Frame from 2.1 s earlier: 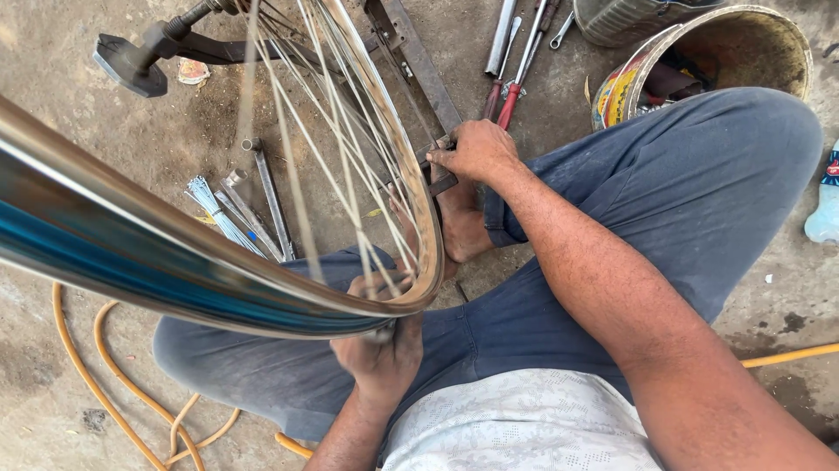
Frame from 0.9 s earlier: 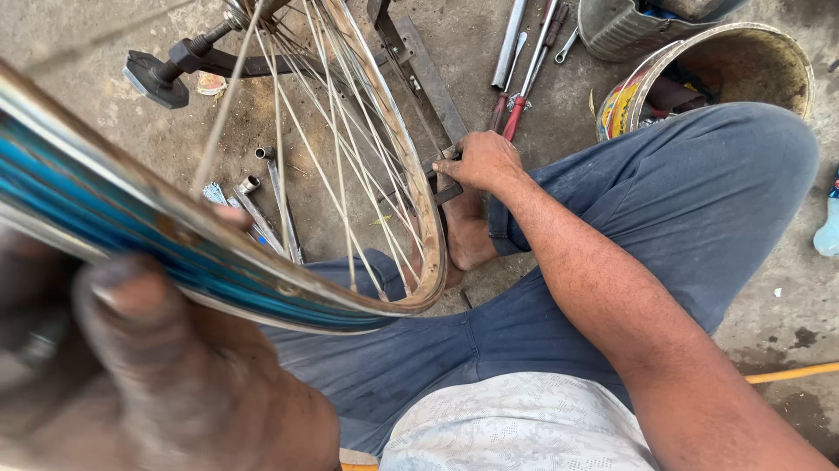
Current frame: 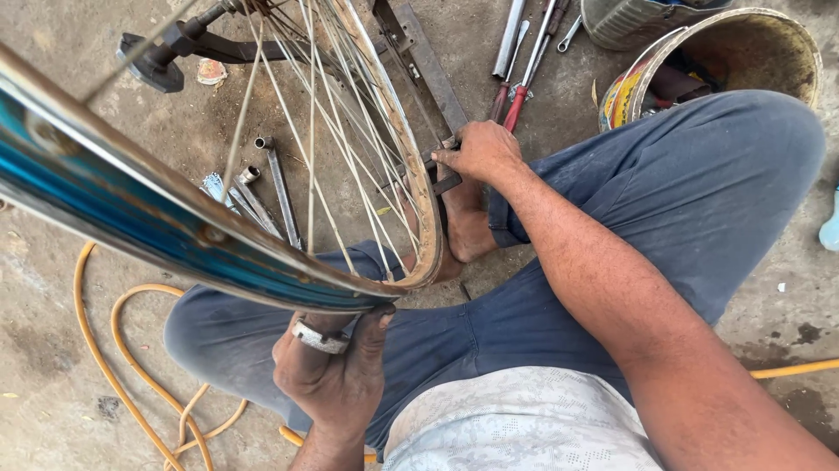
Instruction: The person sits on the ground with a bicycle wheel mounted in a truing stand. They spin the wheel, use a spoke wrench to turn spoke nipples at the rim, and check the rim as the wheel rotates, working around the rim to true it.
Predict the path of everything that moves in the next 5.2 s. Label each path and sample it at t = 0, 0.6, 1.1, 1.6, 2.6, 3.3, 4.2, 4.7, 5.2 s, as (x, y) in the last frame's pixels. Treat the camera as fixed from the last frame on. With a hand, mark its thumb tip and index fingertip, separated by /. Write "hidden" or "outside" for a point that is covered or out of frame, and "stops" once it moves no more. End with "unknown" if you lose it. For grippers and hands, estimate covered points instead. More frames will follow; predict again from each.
bicycle wheel with blue rim: (282, 157) (284, 157) (289, 162) (276, 154) (283, 160) (258, 143) (271, 168) (269, 174) (271, 180)
round metal spoke wrench: (321, 339) (358, 302) (379, 280) (333, 317) (333, 200) (357, 159) (371, 161) stops
left hand: (386, 306)/(371, 288) (415, 284)/(411, 267) (413, 289)/(411, 276) (394, 307)/(374, 289) (343, 203)/(343, 184) (341, 166)/(346, 152) (375, 175)/(370, 168) (364, 176)/(362, 170) (367, 170)/(369, 167)
right hand: (433, 161)/(462, 152) (435, 160)/(465, 151) (434, 161)/(463, 152) (435, 159)/(467, 151) (433, 153)/(454, 116) (419, 197)/(413, 183) stops

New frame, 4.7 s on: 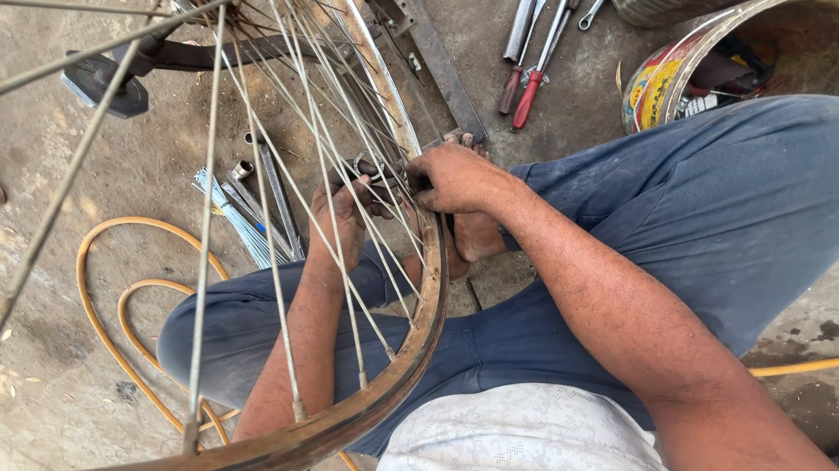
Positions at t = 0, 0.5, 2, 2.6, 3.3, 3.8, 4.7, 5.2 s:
bicycle wheel with blue rim: (256, 196) (258, 203) (264, 207) (266, 209) (272, 214) (270, 221) (279, 225) (274, 218)
round metal spoke wrench: (368, 166) (372, 163) (400, 181) (411, 195) (412, 195) (419, 193) (419, 197) (411, 176)
left hand: (362, 180)/(360, 171) (365, 174)/(367, 168) (398, 174)/(397, 164) (410, 197)/(415, 181) (406, 203)/(405, 186) (422, 206)/(414, 192) (417, 209)/(417, 193) (422, 184)/(404, 166)
right hand: (425, 201)/(418, 183) (425, 199)/(419, 183) (431, 199)/(436, 181) (434, 192)/(426, 173) (438, 188)/(430, 169) (439, 184)/(435, 171) (434, 177)/(429, 156) (439, 169)/(438, 151)

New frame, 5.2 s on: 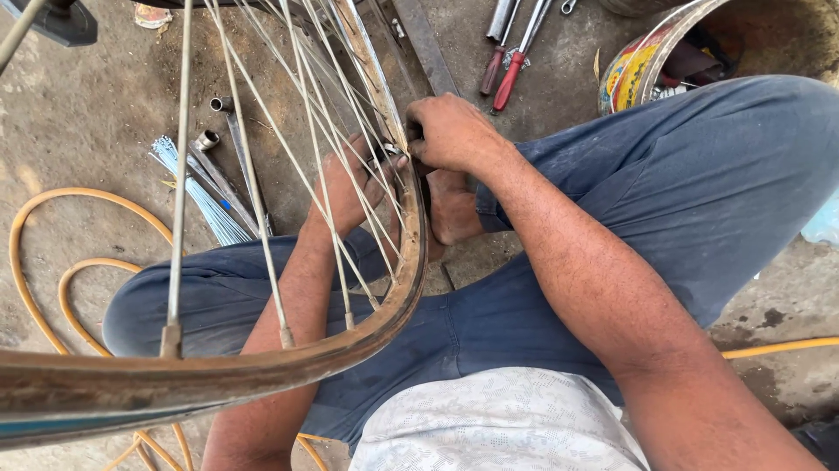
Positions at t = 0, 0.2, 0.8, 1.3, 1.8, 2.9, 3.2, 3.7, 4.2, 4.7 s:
bicycle wheel with blue rim: (249, 183) (246, 183) (245, 173) (245, 161) (244, 144) (239, 148) (247, 140) outside outside outside
round metal spoke wrench: (391, 152) (388, 150) (390, 145) (388, 145) (379, 152) (389, 151) (381, 142) (366, 126) (349, 108) (366, 113)
left hand: (403, 161)/(384, 142) (404, 157)/(382, 143) (396, 144)/(372, 147) (386, 149)/(379, 135) (379, 149)/(369, 125) (395, 163)/(386, 144) (400, 142)/(377, 148) (414, 156)/(414, 143) (365, 121)/(350, 104) (372, 124)/(362, 109)
right hand: (419, 147)/(418, 129) (418, 136)/(420, 121) (422, 132)/(427, 113) (420, 238)/(428, 202) (437, 215)/(429, 187) (413, 226)/(426, 200) (420, 221)/(426, 198) (451, 208)/(447, 178) (449, 274)/(423, 235) unknown

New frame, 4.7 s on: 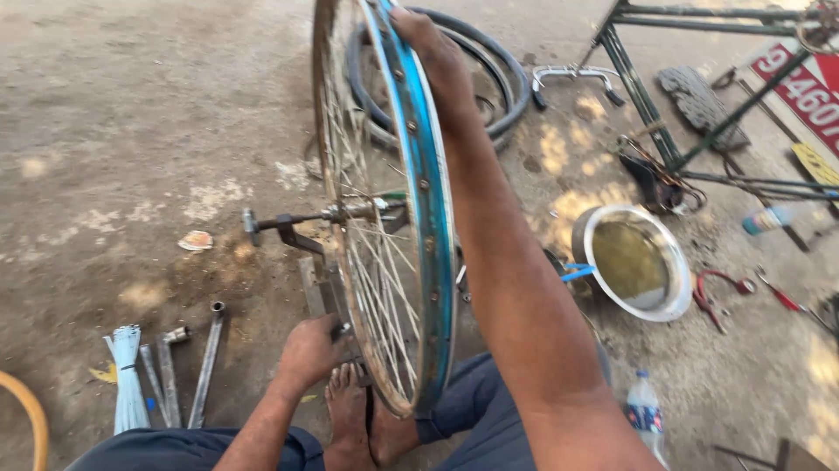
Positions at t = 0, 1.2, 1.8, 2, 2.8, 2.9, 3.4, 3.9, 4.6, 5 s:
bicycle wheel with blue rim: (387, 203) (463, 277) stops
round metal spoke wrench: (343, 330) hidden (299, 355) (301, 357) (271, 286) (214, 283) (322, 318) (312, 310) (330, 330) (354, 345)
left hand: (347, 338)/(340, 327) (267, 348)/(256, 348) (321, 356)/(302, 354) (319, 362)/(305, 357) (278, 289)/(297, 279) (229, 291)/(244, 268) (350, 314)/(352, 332) (337, 309)/(337, 319) (351, 336)/(337, 345) (362, 357)/(355, 360)
right hand: (406, 8)/(375, 26) (404, 311)/(412, 307) (393, 312)/(401, 311) (395, 312)/(403, 310) (413, 308)/(422, 308) (413, 313)/(421, 310) (407, 329)/(411, 321) (414, 330)/(421, 322) (405, 328)/(411, 319) (413, 327)/(424, 323)

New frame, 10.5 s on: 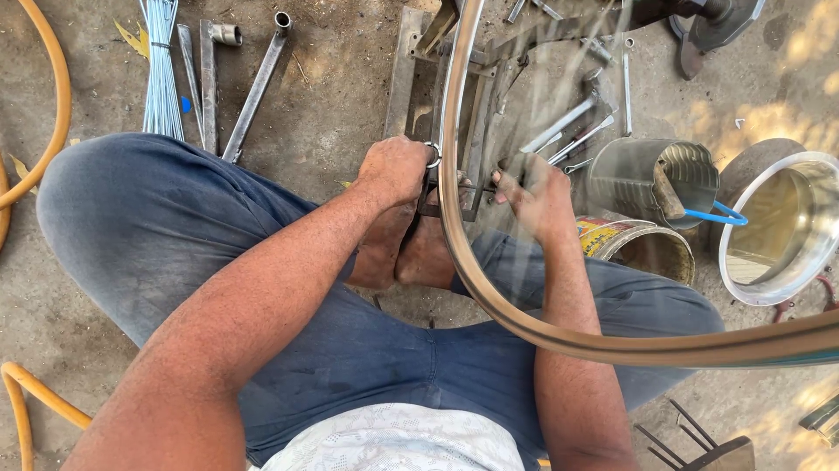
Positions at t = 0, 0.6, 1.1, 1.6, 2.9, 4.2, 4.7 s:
round metal spoke wrench: (430, 154) (431, 153) (430, 154) (430, 153) (432, 154) (377, 142) (378, 143)
left hand: (410, 174)/(423, 168) (413, 174)/(424, 168) (413, 174)/(424, 167) (412, 175)/(426, 167) (416, 176)/(425, 168) (373, 169)/(369, 156) (373, 165)/(372, 156)
right hand: (496, 178)/(508, 174) (495, 173)/(505, 161) (497, 176)/(508, 167) (495, 175)/(505, 164) (508, 185)/(529, 171) (445, 182)/(461, 181) (445, 184)/(462, 181)

